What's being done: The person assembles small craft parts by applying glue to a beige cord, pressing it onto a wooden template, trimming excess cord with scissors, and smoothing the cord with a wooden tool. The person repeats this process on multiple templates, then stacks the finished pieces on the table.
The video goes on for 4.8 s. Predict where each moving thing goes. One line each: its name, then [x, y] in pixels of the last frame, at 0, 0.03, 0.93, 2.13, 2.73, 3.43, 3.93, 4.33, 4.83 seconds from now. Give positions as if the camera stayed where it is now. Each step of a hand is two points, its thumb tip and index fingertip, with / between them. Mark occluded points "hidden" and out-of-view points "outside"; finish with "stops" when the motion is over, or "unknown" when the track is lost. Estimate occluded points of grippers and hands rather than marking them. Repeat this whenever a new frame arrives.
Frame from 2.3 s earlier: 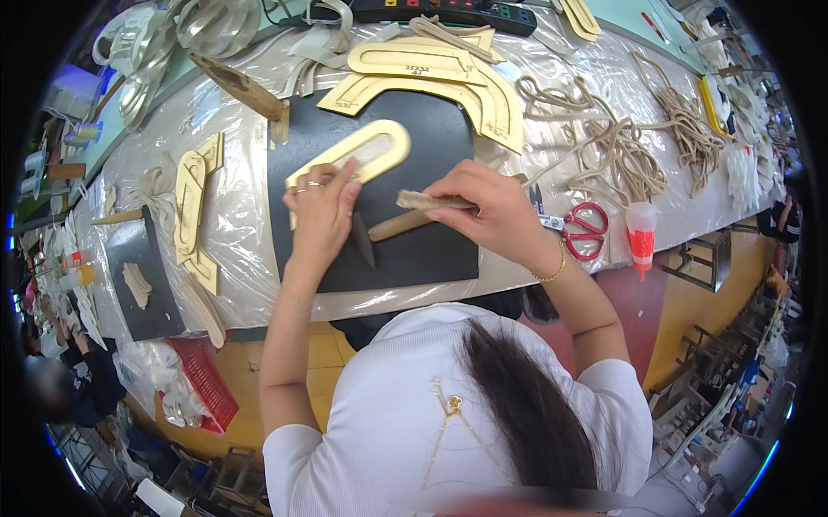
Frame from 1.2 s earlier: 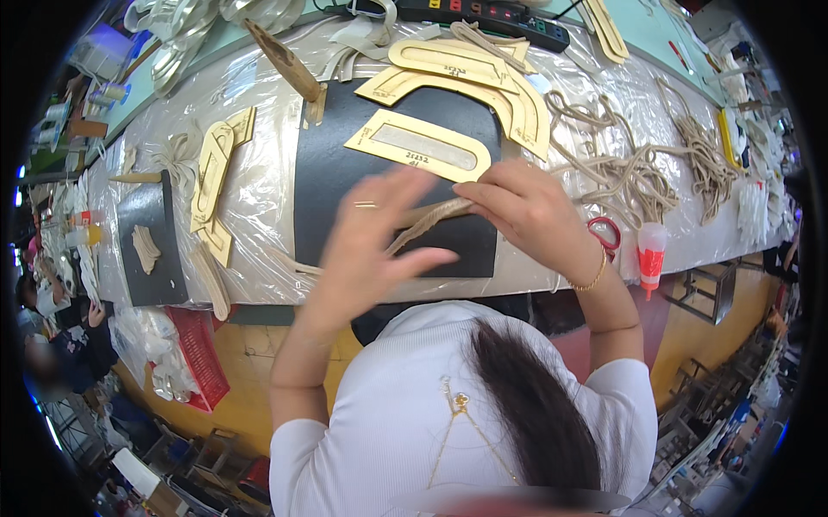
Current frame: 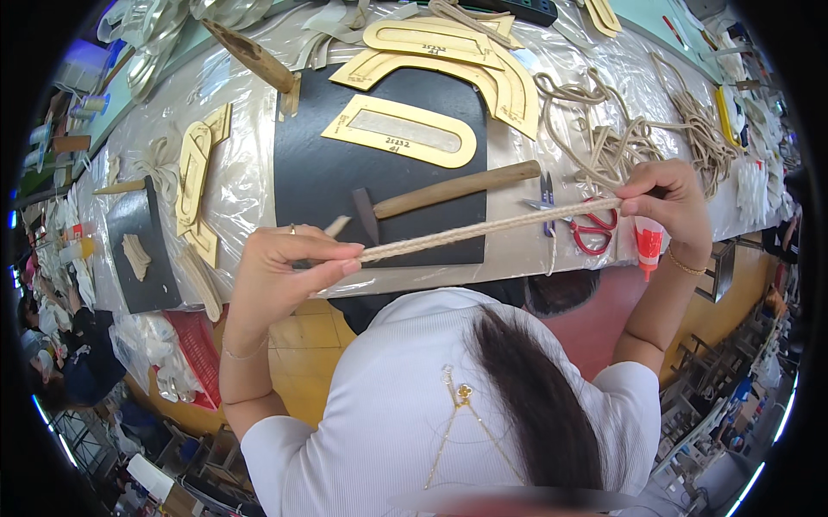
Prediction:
slotted wooden template with rounded end: [401, 131] [401, 131] [401, 131] [401, 131] [402, 132] [359, 156] stops
beige cord: [489, 227] [488, 227] [484, 199] [408, 221] [436, 191] [359, 143] [358, 153] [360, 155] [365, 157]
left hand: [352, 268]/[356, 248] [352, 268]/[356, 247] [325, 249]/[326, 231] [345, 239]/[345, 221] [362, 168]/[365, 142] [331, 195]/[319, 172] [347, 196]/[326, 163] [346, 190]/[325, 156] [339, 185]/[326, 153]
right hand: [616, 210]/[612, 194] [620, 209]/[616, 193] [662, 168]/[660, 161] [389, 239]/[389, 214] [434, 178]/[413, 207] [349, 149]/[347, 142] [351, 159]/[348, 151] [351, 161]/[348, 151] [367, 162]/[366, 155]

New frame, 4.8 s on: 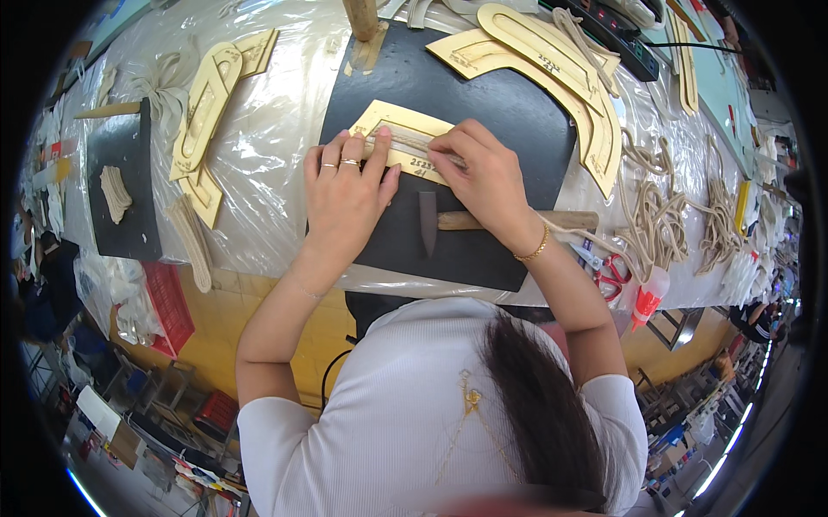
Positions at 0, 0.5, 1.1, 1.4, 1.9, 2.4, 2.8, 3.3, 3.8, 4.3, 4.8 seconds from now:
slotted wooden template with rounded end: [419, 145] [412, 141] [426, 145] [427, 146] [426, 147] [434, 154] [437, 171] [462, 245] [502, 259] [507, 254] [515, 261]
beige cord: [433, 149] [431, 149] [462, 161] [461, 162] [458, 163] [492, 194] [496, 157] [503, 170] [520, 172] [539, 161] [548, 159]
red-handled scissors: [600, 268] [600, 268] [600, 268] [600, 268] [600, 268] [600, 268] [597, 263] [589, 290] [564, 305] [579, 257] [571, 262]
left hand: [390, 167]/[388, 129] [412, 183]/[418, 143] [421, 186]/[427, 143] [431, 192]/[440, 148] [461, 214]/[470, 163] [450, 160]/[455, 125] [482, 167]/[474, 147] [514, 207]/[509, 194] [549, 223]/[538, 207] [549, 223]/[559, 203] [574, 232]/[560, 215]
right hand: [434, 155]/[436, 147] [434, 153]/[437, 146] [486, 174]/[486, 167] [484, 173]/[485, 168] [487, 177]/[490, 170] [541, 256]/[546, 246] [599, 276]/[606, 258] [589, 308]/[604, 285] [538, 349]/[545, 277] [529, 299]/[597, 244] [531, 296]/[571, 263]

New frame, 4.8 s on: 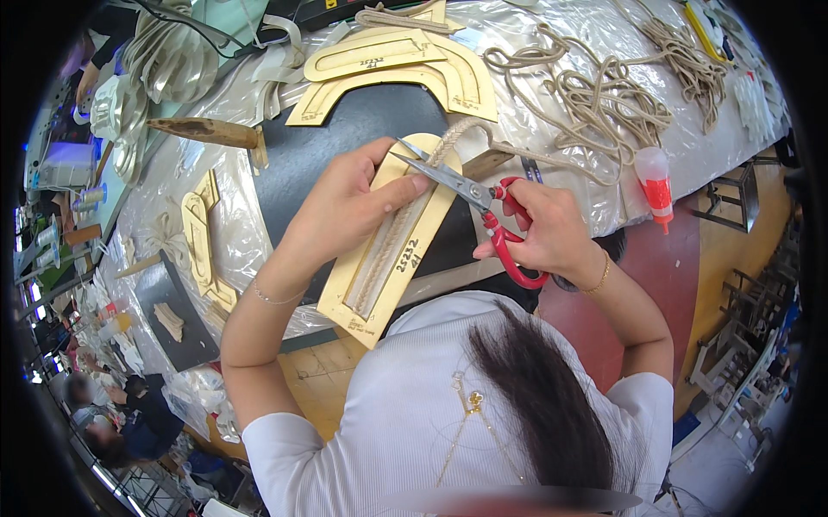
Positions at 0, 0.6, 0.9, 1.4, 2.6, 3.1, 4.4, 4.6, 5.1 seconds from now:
slotted wooden template with rounded end: [391, 237] [351, 218] [328, 193] [342, 176] [330, 178] [346, 177] stops
beige cord: [461, 127] [469, 137] [469, 137] [469, 137] [402, 212] [381, 170] [386, 162] [386, 160] [395, 157]
red-handled scissors: [484, 204] [507, 225] [485, 212] [478, 224] stops
left hand: [429, 179]/[427, 172] [381, 174]/[377, 176] [362, 164]/[350, 155] [358, 161]/[345, 135] [328, 246]/[318, 230] [338, 216]/[322, 196] [341, 206]/[333, 173] [351, 201]/[339, 173] [377, 194]/[352, 161]
right hand: [475, 258]/[504, 204] [526, 241]/[528, 208] [498, 207]/[510, 194] [494, 196]/[502, 185] [348, 226]/[344, 217] [340, 178]/[339, 170] [369, 172]/[351, 165] [385, 167]/[353, 162] [390, 153]/[379, 148]

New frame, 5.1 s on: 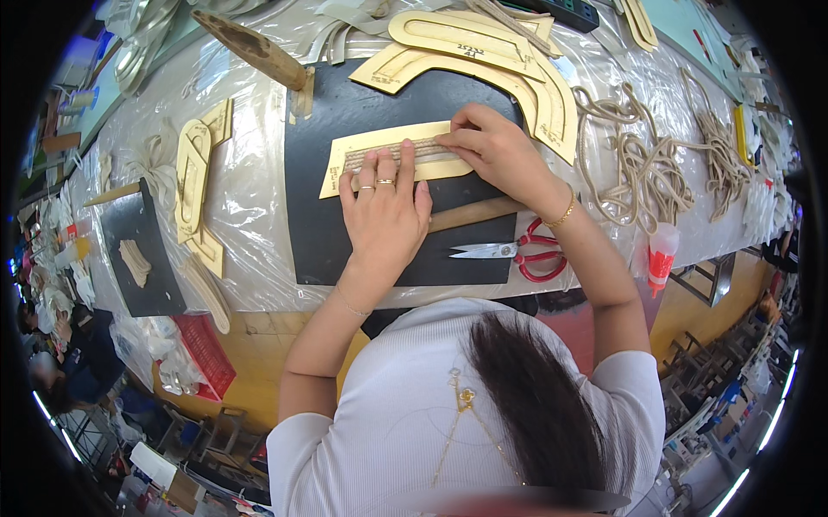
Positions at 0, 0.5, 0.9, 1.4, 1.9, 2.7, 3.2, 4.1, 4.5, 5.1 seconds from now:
slotted wooden template with rounded end: [399, 158] [400, 157] [404, 156] [400, 154] [343, 197] [345, 212] [354, 214] [344, 167] [360, 191] [369, 195]
beige cord: [433, 146] [438, 145] [454, 140] [456, 140] [365, 131] [351, 147] [352, 158] [356, 127] [408, 148] [386, 172]
left hand: [420, 185]/[406, 143] [431, 180]/[419, 138] [447, 178]/[441, 134] [444, 172]/[450, 133] [350, 176]/[334, 148] [338, 211]/[343, 174] [351, 213]/[347, 175] [322, 171]/[313, 138] [345, 208]/[329, 176] [338, 215]/[326, 193]
right hand: [454, 150]/[444, 140] [471, 150]/[440, 140] [482, 144]/[464, 128] [480, 160]/[453, 137] [377, 132]/[348, 125] [360, 139]/[350, 133] [361, 156]/[366, 148] [317, 125]/[309, 116] [340, 170]/[319, 162] [342, 185]/[324, 172]

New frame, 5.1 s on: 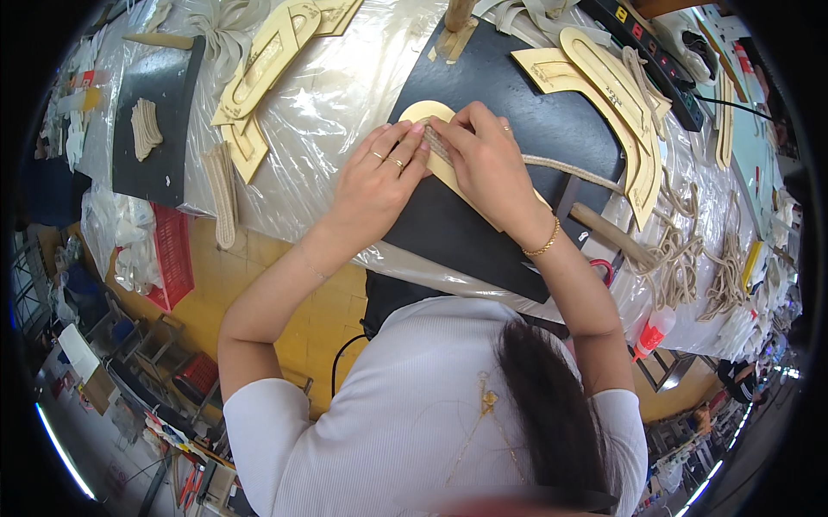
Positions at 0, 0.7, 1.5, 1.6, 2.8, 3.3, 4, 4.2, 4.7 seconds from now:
slotted wooden template with rounded end: [468, 169] [470, 154] stops
beige cord: [498, 156] [510, 161] [533, 158] [534, 159] stops
wooden-handled hammer: [595, 221] [595, 221] [595, 221] [595, 221] [606, 231] [604, 242] [484, 183] [472, 185] [473, 213]
left hand: [421, 172]/[422, 144] [422, 172]/[434, 130] [457, 189]/[463, 138] [461, 191]/[466, 139] [442, 176]/[425, 122] [407, 188]/[402, 153] [419, 190]/[422, 159] [417, 192]/[417, 162] [406, 183]/[399, 167]
right hand: [443, 144]/[431, 123] [485, 166]/[456, 141] [537, 166]/[501, 150] [538, 167]/[504, 153] [605, 257]/[610, 234] [568, 233]/[569, 190] [477, 165]/[438, 123] [474, 168]/[436, 127] [480, 195]/[436, 156]

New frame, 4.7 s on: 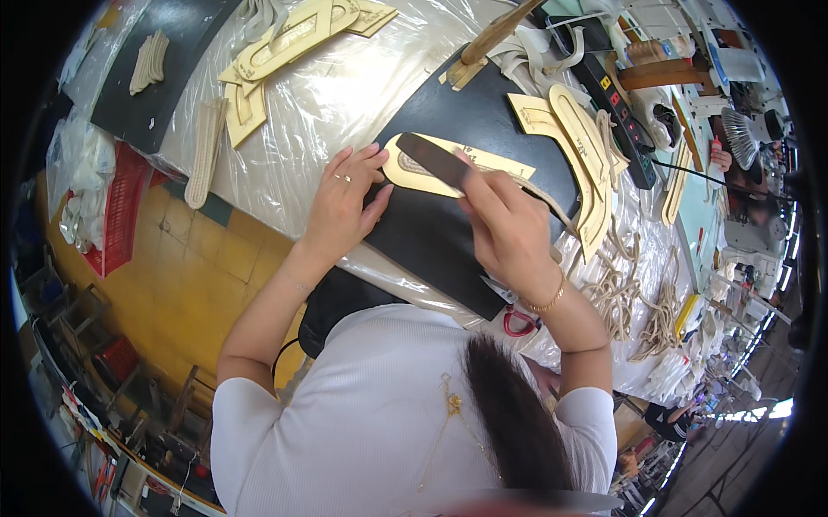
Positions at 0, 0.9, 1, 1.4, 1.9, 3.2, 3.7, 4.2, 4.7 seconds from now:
wooden-handled hammer: [481, 196] [488, 207] [487, 216] [507, 222] [518, 235] [545, 240] [520, 219] [530, 234] [494, 212]
left hand: [385, 187]/[385, 168] [387, 158]/[389, 141] [393, 155]/[395, 136] [403, 155]/[404, 136] [403, 160]/[397, 141] [398, 169]/[393, 146] [400, 170]/[395, 147] [399, 168]/[395, 146] [391, 167]/[384, 135]
right hand: [460, 204]/[441, 156] [463, 206]/[450, 160] [464, 213]/[453, 165] [478, 214]/[467, 171] [493, 228]/[485, 189] [516, 231]/[518, 191] [492, 210]/[486, 164] [500, 219]/[493, 179] [466, 201]/[444, 153]

